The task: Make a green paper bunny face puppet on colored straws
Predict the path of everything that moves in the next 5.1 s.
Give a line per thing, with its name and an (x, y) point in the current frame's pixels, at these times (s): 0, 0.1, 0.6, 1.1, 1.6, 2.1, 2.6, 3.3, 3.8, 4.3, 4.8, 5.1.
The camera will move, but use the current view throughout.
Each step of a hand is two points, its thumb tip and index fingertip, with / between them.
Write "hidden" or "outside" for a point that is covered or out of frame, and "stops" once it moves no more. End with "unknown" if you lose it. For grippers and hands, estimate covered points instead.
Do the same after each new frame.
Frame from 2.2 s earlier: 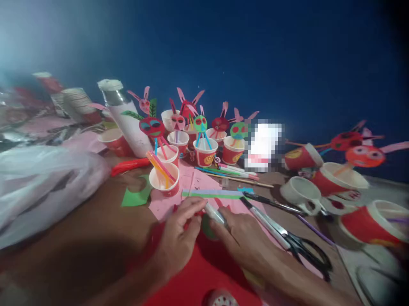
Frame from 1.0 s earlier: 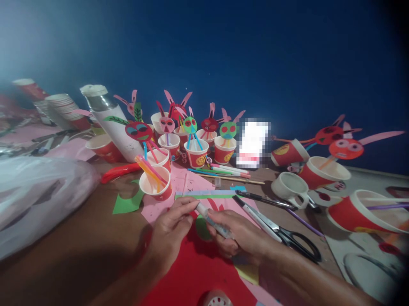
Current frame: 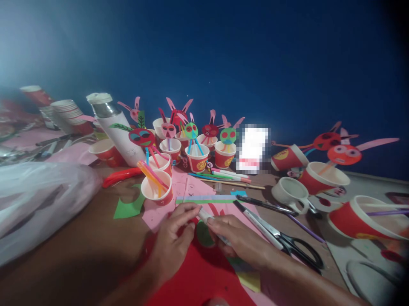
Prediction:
white and blue glue stick: (212, 224) (212, 223) (212, 224) (212, 224) (211, 219) (227, 203) (207, 218) (189, 209) (192, 211) (193, 208) (195, 213) (195, 213)
small blue and black paper eye: hidden hidden hidden (195, 213) (189, 208) (188, 208) hidden hidden hidden hidden hidden hidden
left hand: (194, 222)/(206, 210) (194, 223)/(206, 212) (195, 224)/(203, 214) (194, 212)/(196, 217) (186, 207)/(187, 213) (186, 205)/(186, 209) (202, 236)/(206, 243) (191, 225)/(198, 229) (198, 226)/(204, 229) (197, 222)/(201, 225) (197, 226)/(202, 229) (195, 227)/(203, 231)
right hand: (207, 218)/(216, 242) (206, 218)/(217, 242) (208, 217)/(219, 241) (206, 216)/(218, 240) (213, 228)/(209, 228) (226, 203)/(217, 195) (202, 223)/(198, 221) (204, 213)/(194, 245) (210, 214)/(205, 245) (208, 220)/(207, 237) (208, 228)/(208, 234) (212, 212)/(203, 247)

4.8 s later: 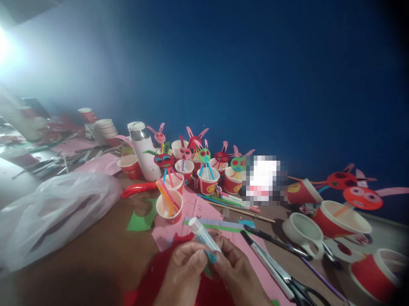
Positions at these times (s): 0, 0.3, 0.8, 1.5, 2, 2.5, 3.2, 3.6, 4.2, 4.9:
white and blue glue stick: (204, 238) (205, 238) (204, 239) (210, 236) (241, 222) (237, 226) (208, 249) hidden hidden (220, 247)
small blue and black paper eye: hidden hidden hidden hidden (216, 264) (209, 250) (212, 262) (219, 249) (215, 250) hidden
left hand: (206, 252)/(210, 255) (204, 252)/(210, 258) (206, 253)/(210, 262) (203, 249)/(204, 247) (212, 255)/(213, 262) (206, 247)/(205, 252) (210, 261)/(212, 266) (210, 247)/(215, 257) (212, 249)/(208, 257) (206, 251)/(208, 252)
right hand: (216, 255)/(214, 262) (219, 240)/(209, 275) (216, 242)/(212, 281) (215, 252)/(213, 262) (238, 220)/(233, 218) (237, 232)/(229, 213) (221, 264)/(217, 268) (222, 245)/(226, 253) (219, 244)/(219, 247) (225, 230)/(222, 232)

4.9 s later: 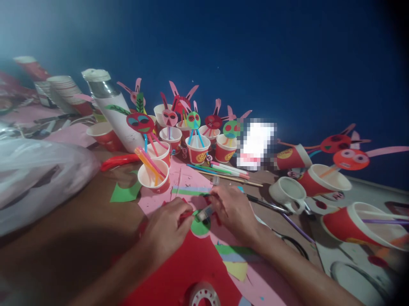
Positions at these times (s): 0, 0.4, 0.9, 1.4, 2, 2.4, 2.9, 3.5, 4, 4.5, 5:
white and blue glue stick: (206, 212) (203, 215) (212, 206) (201, 177) (207, 176) (216, 185) stops
small blue and black paper eye: hidden hidden (216, 186) (238, 169) (237, 171) (220, 181) (212, 196) (207, 203) (202, 202) (208, 196) (204, 208)
left hand: (193, 216)/(195, 216) (189, 218)/(190, 220) (215, 212)/(212, 205) (203, 179)/(204, 177) (205, 181)/(207, 173) (189, 206)/(193, 206) (191, 217)/(193, 217) (191, 212)/(194, 217) (190, 213)/(193, 217) (199, 207)/(200, 214) (200, 207)/(201, 215)
right hand: (213, 196)/(210, 198) (211, 202)/(206, 203) (218, 187)/(215, 191) (240, 171)/(237, 177) (239, 173)/(236, 179) (223, 181)/(223, 190) (215, 193)/(217, 202) (212, 208)/(214, 208) (210, 212)/(209, 207) (210, 204)/(213, 203) (210, 210)/(211, 215)

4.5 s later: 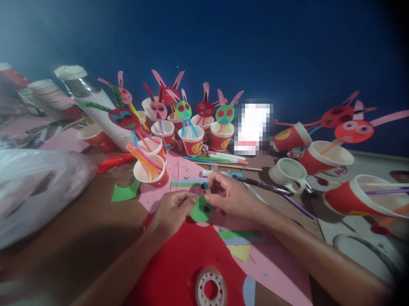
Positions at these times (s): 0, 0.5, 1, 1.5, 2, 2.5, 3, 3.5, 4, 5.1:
round green paper face: (201, 210) (200, 208) (202, 214) (202, 215) (203, 215) (204, 214) (198, 199) stops
small blue and black paper eye: (204, 186) (201, 198) (202, 203) (203, 203) (203, 203) (204, 203) (195, 193) stops
left hand: (197, 198)/(199, 205) (198, 197)/(200, 205) (200, 201)/(200, 212) (202, 200)/(203, 211) (201, 201)/(203, 212) (203, 202)/(204, 212) (194, 191)/(194, 195) (195, 192)/(195, 196) (194, 192)/(192, 199) (196, 195)/(199, 200)
right hand: (208, 194)/(210, 192) (208, 199)/(209, 204) (209, 203)/(212, 208) (210, 205)/(212, 208) (209, 204)/(212, 207) (210, 204)/(212, 207) (211, 181)/(208, 184) (204, 191)/(207, 198) (209, 182)/(206, 196) (211, 181)/(205, 180)

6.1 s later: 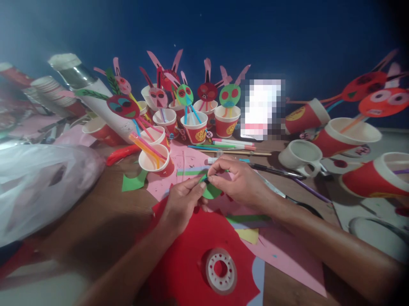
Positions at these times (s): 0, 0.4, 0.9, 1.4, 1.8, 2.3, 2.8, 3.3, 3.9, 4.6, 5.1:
round green paper face: (211, 187) (210, 184) (210, 185) (210, 185) (211, 186) (210, 185) (206, 179) (210, 182) stops

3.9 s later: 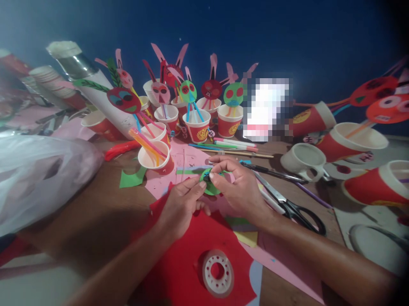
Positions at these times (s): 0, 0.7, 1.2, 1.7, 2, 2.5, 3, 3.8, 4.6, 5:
round green paper face: (210, 182) (211, 183) (213, 182) (208, 187) (208, 186) (205, 193) (201, 190) (199, 191) (204, 185) (206, 188)
small blue and black paper eye: (206, 177) (206, 176) (207, 175) (202, 178) (202, 178) (203, 183) (199, 182) (196, 183) (198, 178) (201, 180)
left hand: (209, 183)/(216, 183) (210, 183)/(216, 181) (209, 184)/(216, 178) (206, 180)/(209, 186) (206, 180)/(207, 188) (204, 179)/(201, 186) (198, 179)/(197, 187) (194, 179)/(197, 183) (202, 183)/(205, 187) (206, 186)/(209, 187)
right hand: (214, 174)/(214, 176) (213, 175)/(213, 176) (214, 175)/(214, 172) (213, 172)/(210, 167) (212, 172)/(212, 180) (209, 177)/(212, 187) (207, 183)/(212, 190) (207, 182)/(211, 191) (206, 179)/(206, 177) (209, 179)/(207, 179)

